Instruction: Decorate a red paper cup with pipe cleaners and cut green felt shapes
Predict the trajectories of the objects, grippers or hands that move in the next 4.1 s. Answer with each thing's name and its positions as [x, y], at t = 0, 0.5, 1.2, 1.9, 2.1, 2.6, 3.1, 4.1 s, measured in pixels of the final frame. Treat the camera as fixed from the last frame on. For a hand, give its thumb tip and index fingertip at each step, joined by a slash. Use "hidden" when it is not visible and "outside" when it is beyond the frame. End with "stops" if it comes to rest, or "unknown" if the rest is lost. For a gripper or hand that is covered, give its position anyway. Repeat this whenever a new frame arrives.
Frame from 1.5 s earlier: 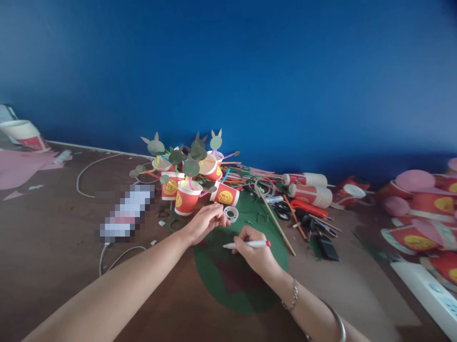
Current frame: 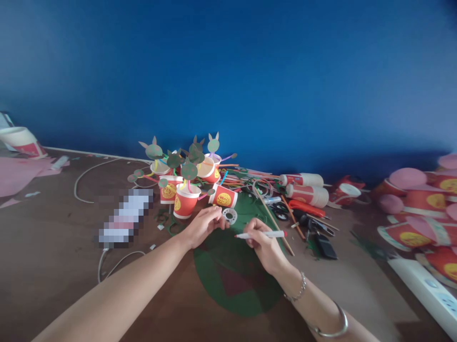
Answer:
white marker with red end: [261, 235] [251, 239] [253, 239] [253, 239] [254, 237] [255, 237] [246, 242] [243, 243]
right hand: [248, 227]/[252, 235] [235, 234]/[242, 242] [238, 233]/[245, 241] [238, 234]/[244, 242] [240, 232]/[246, 241] [241, 231]/[247, 240] [231, 239]/[238, 246] [228, 241]/[235, 248]

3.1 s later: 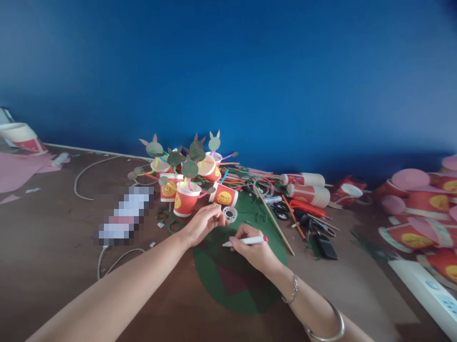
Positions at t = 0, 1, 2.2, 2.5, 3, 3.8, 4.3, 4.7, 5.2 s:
white marker with red end: [246, 241] [244, 242] [242, 244] [261, 227] [286, 225] [269, 228] [279, 227] [288, 228] [283, 226]
round green felt sheet: [234, 237] [233, 237] [233, 237] [235, 240] [250, 242] stops
left hand: [222, 206]/[219, 218] [222, 206]/[218, 219] [223, 205]/[220, 219] [220, 205]/[217, 217] [221, 207]/[218, 220] [212, 204]/[210, 202] [198, 195]/[199, 192] [240, 206]/[248, 207] [251, 202]/[254, 194]
right hand: [231, 238]/[238, 245] [228, 239]/[235, 246] [225, 244]/[232, 248] [255, 215]/[250, 226] [282, 209]/[274, 220] [261, 220]/[259, 213] [268, 218]/[269, 212] [277, 217]/[278, 213] [272, 217]/[273, 213]

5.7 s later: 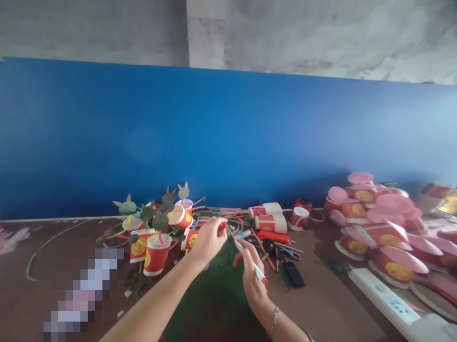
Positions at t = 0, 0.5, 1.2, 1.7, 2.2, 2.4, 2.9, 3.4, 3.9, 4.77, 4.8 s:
white marker with red end: [251, 263] [241, 271] [237, 268] [234, 267] [217, 253] stops
red marker cap: [224, 225] [215, 259] [219, 269] [217, 267] [211, 243] [208, 240] stops
black-handled scissors: [251, 245] [251, 245] [251, 245] [251, 245] [251, 245] [251, 245] [251, 245] [251, 245] [251, 245] [262, 249] [263, 249]
round green felt sheet: [220, 283] [220, 283] [220, 283] [220, 283] [225, 291] [225, 290] [224, 287] [224, 286] [221, 292] [224, 288] [224, 288]
small white tape roll: [202, 261] [202, 261] [202, 261] [202, 261] [202, 261] [202, 261] [202, 261] [202, 261] [199, 262] [193, 267] [193, 267]
left hand: [224, 231]/[227, 226] [214, 254]/[214, 260] [218, 262]/[214, 283] [216, 261]/[213, 282] outside/[222, 301] outside/[221, 306] [227, 337]/[222, 311] [224, 334]/[220, 311] [220, 319]/[219, 312] [224, 336]/[217, 312] [223, 335]/[217, 313]
right hand: [243, 251]/[237, 245] [239, 261]/[235, 272] [237, 256]/[230, 271] [235, 253]/[237, 267] [231, 253]/[225, 241] [242, 249]/[236, 244] [258, 241]/[253, 243] [242, 248]/[236, 250] [203, 255]/[205, 233] [255, 248]/[245, 238] [255, 249]/[245, 238]

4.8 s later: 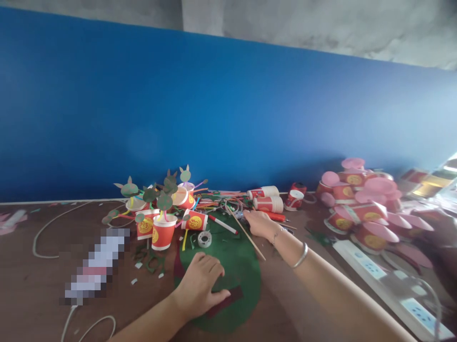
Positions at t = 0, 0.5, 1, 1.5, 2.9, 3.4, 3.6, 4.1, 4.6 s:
black-handled scissors: [263, 226] [270, 228] [281, 298] [263, 288] [268, 274] [264, 285] [263, 287] [256, 273] [259, 268]
round green felt sheet: [227, 258] [221, 253] [218, 254] [217, 256] [216, 256] [214, 262] [214, 263] [215, 257] [217, 257]
left hand: [227, 294]/[221, 277] [232, 285]/[231, 282] [233, 287]/[234, 287] [231, 286]/[234, 287] [230, 287]/[234, 288] [229, 278]/[245, 302] [223, 279]/[231, 293] [227, 275]/[233, 289] [226, 274]/[231, 283]
right hand: [254, 226]/[244, 217] [267, 242]/[277, 244] [277, 292]/[283, 312] [256, 286]/[258, 298] [263, 273]/[267, 283] [264, 276]/[266, 294] [263, 281]/[264, 297] [256, 268]/[257, 281] [261, 272]/[262, 278]

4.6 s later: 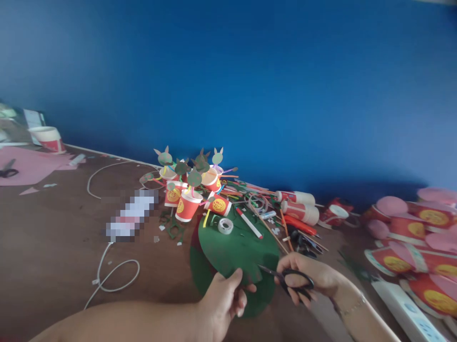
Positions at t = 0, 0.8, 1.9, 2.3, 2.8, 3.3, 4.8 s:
black-handled scissors: [282, 276] [277, 264] [270, 267] [276, 268] [275, 276] [257, 285] [254, 276]
green felt strip with red markings: hidden hidden [250, 273] [252, 271] [250, 266] [248, 258] [250, 255]
left hand: [241, 266]/[244, 277] [242, 269]/[240, 276] [245, 269]/[248, 275] [231, 258]/[231, 271] [231, 255]/[235, 271] [234, 256]/[241, 281] [235, 252]/[238, 280]
right hand: [282, 280]/[278, 285] [284, 268]/[273, 272] [271, 273]/[261, 272] [277, 276]/[267, 274] [271, 283]/[261, 282] [251, 285]/[247, 286] [250, 268]/[252, 286]

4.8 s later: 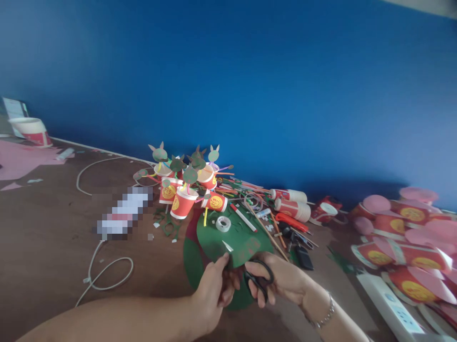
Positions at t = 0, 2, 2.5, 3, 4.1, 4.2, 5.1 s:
black-handled scissors: [248, 271] [246, 243] hidden hidden [232, 236] [239, 227] [252, 223]
round green felt sheet: [233, 238] [224, 236] [220, 235] stops
green felt strip with red markings: [245, 251] [246, 259] [244, 257] [242, 258] [244, 262] [245, 255] [221, 212]
left hand: [230, 248]/[232, 276] [224, 246]/[224, 262] [223, 248]/[223, 259] [224, 249]/[224, 262] [223, 247]/[220, 262] [222, 241]/[222, 259] [240, 223]/[232, 238]
right hand: [244, 264]/[246, 281] [246, 249]/[238, 249] unknown

